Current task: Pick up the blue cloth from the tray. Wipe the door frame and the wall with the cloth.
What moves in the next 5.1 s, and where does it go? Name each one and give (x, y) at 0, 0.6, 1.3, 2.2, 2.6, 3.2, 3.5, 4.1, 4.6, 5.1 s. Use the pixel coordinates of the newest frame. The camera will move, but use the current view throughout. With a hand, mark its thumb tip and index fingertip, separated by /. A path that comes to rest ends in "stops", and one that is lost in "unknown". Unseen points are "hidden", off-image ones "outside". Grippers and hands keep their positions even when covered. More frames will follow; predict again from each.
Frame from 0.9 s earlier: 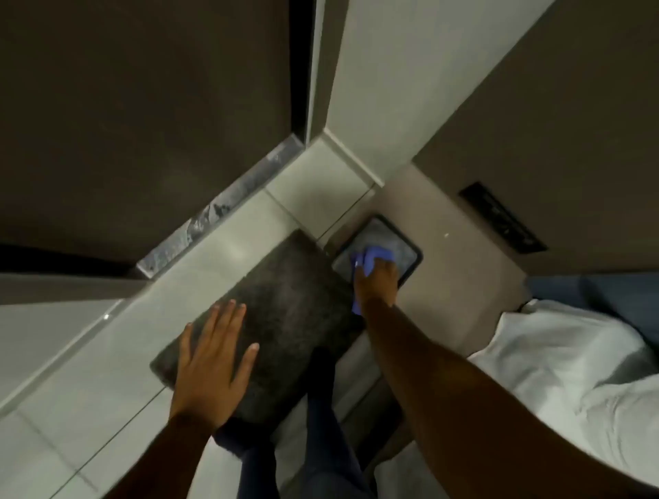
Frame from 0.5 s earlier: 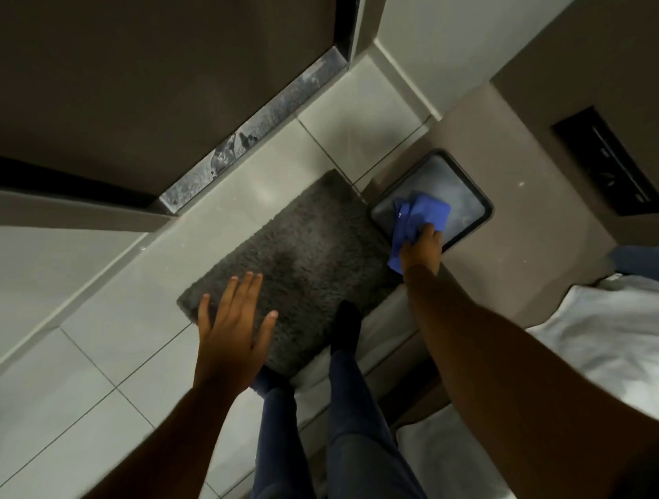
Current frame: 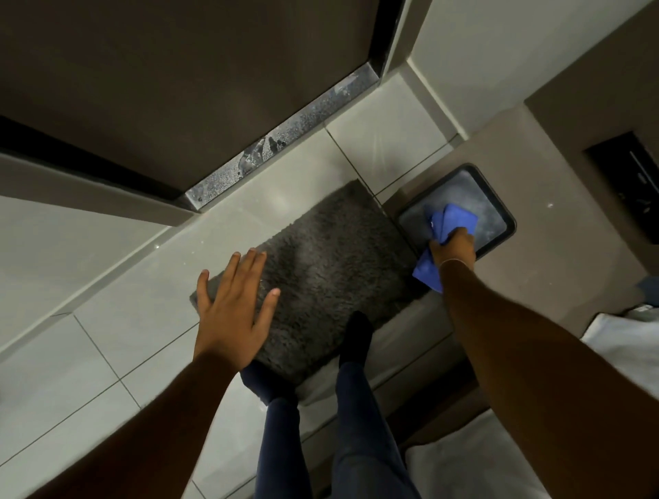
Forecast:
blue cloth: (446, 235) (350, 129) hidden hidden hidden hidden hidden hidden hidden hidden
left hand: (271, 291)/(258, 253) outside unknown
right hand: (437, 241)/(452, 238) (331, 134)/(332, 127) unknown

